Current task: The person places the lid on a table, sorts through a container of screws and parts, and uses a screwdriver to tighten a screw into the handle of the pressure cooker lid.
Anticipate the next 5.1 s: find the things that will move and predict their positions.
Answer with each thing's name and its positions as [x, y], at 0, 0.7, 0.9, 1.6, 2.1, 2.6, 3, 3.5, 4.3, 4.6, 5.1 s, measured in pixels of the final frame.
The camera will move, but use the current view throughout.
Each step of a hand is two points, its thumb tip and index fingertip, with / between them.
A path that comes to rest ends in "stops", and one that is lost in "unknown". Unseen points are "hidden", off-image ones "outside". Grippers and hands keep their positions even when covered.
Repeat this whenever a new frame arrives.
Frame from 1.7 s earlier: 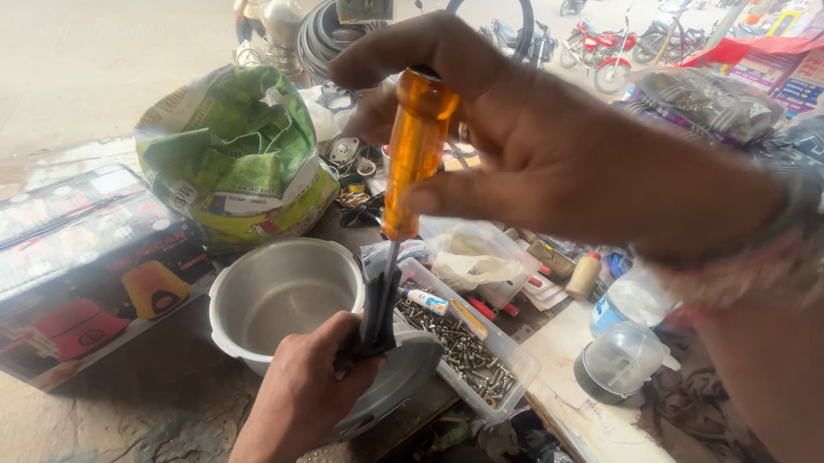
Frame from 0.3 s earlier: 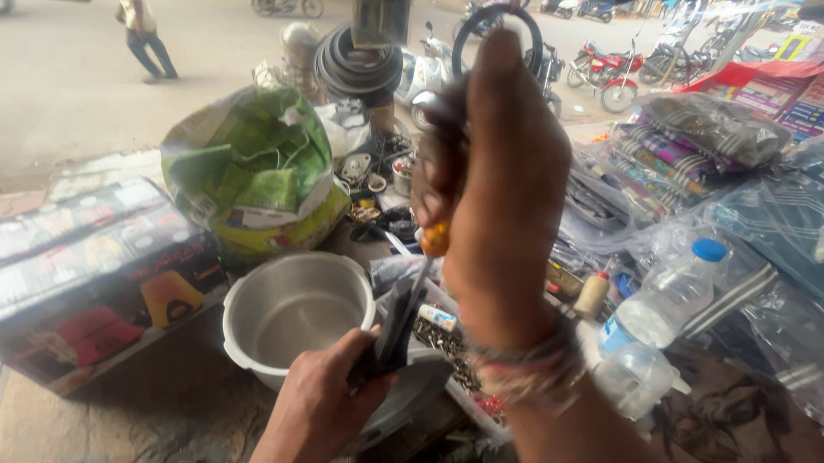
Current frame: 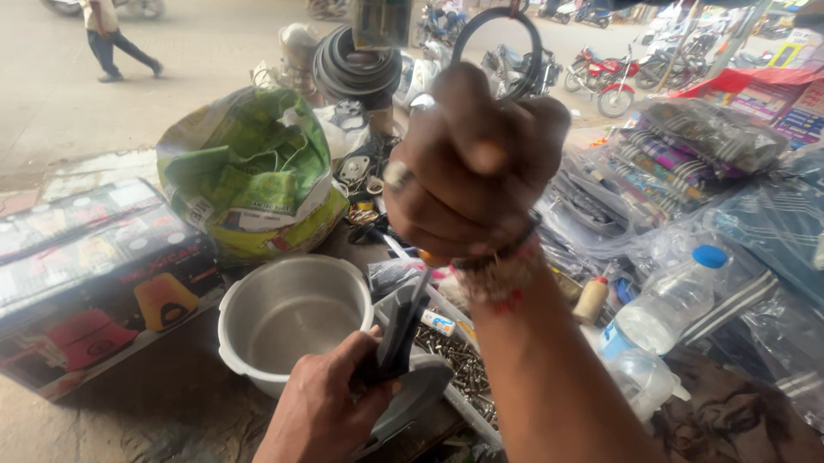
orange-handled screwdriver: [438, 247] [446, 255] [441, 248] [446, 254] [443, 257] [436, 253] [438, 255] [443, 266] [426, 252] [432, 249] [439, 249]
left hand: [390, 386]/[383, 331] [393, 385]/[389, 348] [394, 383]/[383, 344] [396, 387]/[386, 352] [394, 385]/[381, 353] [393, 382]/[379, 351] [396, 384]/[388, 342] [392, 389]/[384, 344] [394, 386]/[387, 345] [397, 378]/[389, 357] [395, 378]/[388, 348]
right hand: [491, 50]/[455, 137] [536, 85]/[517, 178] [511, 45]/[467, 133] [531, 59]/[451, 117] [520, 37]/[492, 143] [499, 98]/[446, 172] [526, 59]/[457, 140] [529, 69]/[503, 166] [450, 56]/[418, 149] [469, 52]/[438, 153] [490, 53]/[441, 158]

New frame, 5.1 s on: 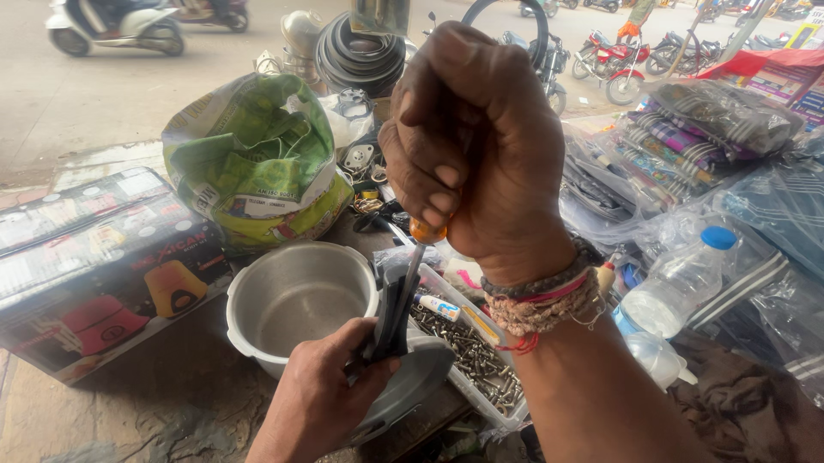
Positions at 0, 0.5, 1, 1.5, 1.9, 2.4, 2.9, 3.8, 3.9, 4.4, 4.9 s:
pressure cooker lid with black handle: [398, 359] [397, 363] [396, 367] [398, 358] [395, 356] [396, 357] [383, 361] [372, 372] [372, 372] [366, 379] [365, 377]
orange-handled screwdriver: [427, 229] [432, 232] [415, 225] [651, 233] [489, 354] [450, 374] stops
black-handled screwdriver: hidden hidden hidden hidden hidden hidden hidden [489, 256] [501, 242] [412, 271] [389, 263]
left hand: [392, 365]/[385, 336] [388, 374]/[385, 331] [381, 372]/[378, 336] [390, 363]/[386, 328] [388, 362]/[383, 326] [389, 365]/[384, 322] [376, 368]/[370, 329] [370, 378]/[365, 339] [369, 377]/[364, 341] [365, 384]/[362, 342] [364, 384]/[360, 347]
right hand: [476, 28]/[429, 136] [513, 36]/[484, 128] [444, 31]/[410, 108] [700, 219]/[695, 195] [509, 389]/[512, 384] [511, 338]/[511, 331] [476, 317]/[472, 311] [480, 259]/[489, 236] [496, 200]/[503, 188] [536, 179]/[464, 234] [463, 108]/[391, 184]

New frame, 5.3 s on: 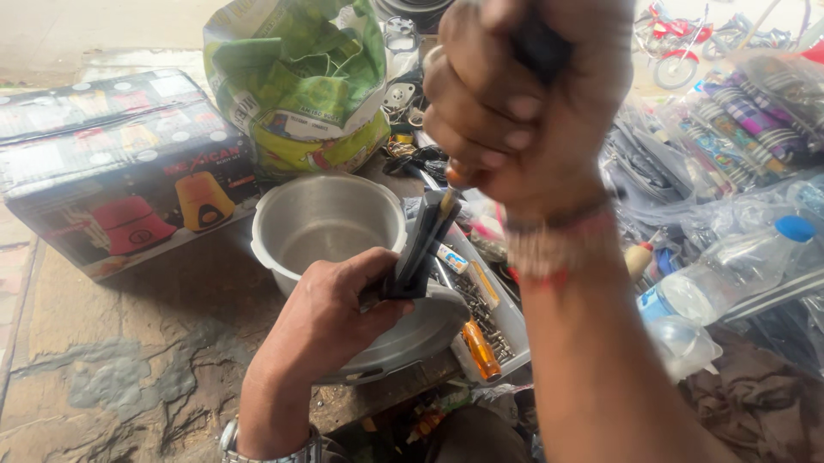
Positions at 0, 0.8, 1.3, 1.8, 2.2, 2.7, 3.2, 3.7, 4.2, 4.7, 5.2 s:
black-handled screwdriver: [465, 167] [479, 173] [499, 160] [491, 165] [497, 162] [486, 166] [510, 164] [484, 174] [504, 168] [505, 172] [509, 175]
right hand: outside/[497, 39] outside/[509, 48] outside/[540, 68] outside/[556, 63] outside/[555, 67] outside/[501, 62] [605, 3]/[562, 77] outside/[511, 39] [622, 6]/[577, 73] outside/[532, 58] outside/[560, 64]

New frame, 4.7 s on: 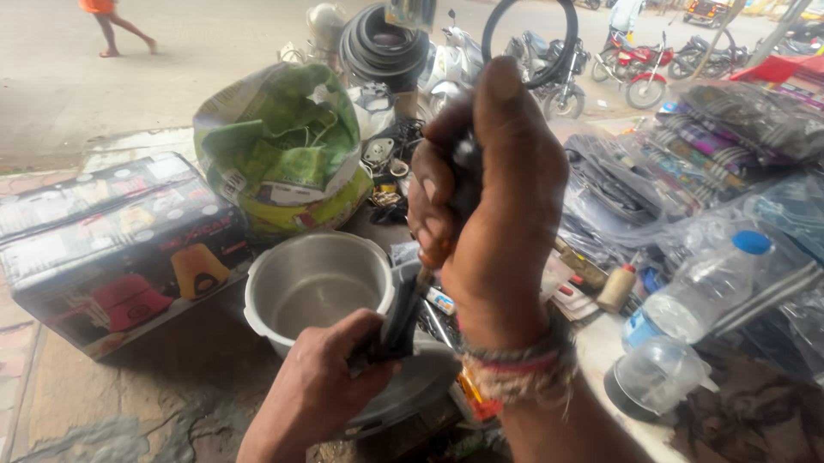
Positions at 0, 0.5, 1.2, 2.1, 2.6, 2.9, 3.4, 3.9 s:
black-handled screwdriver: [436, 247] [437, 252] [421, 261] [435, 256] [432, 258] [436, 256] [429, 251] [429, 254]
right hand: [517, 88]/[447, 148] [514, 89]/[464, 157] [500, 97]/[471, 155] [504, 111]/[476, 168] [488, 122]/[469, 185] [501, 117]/[482, 178] [466, 81]/[440, 167] [491, 81]/[432, 158]

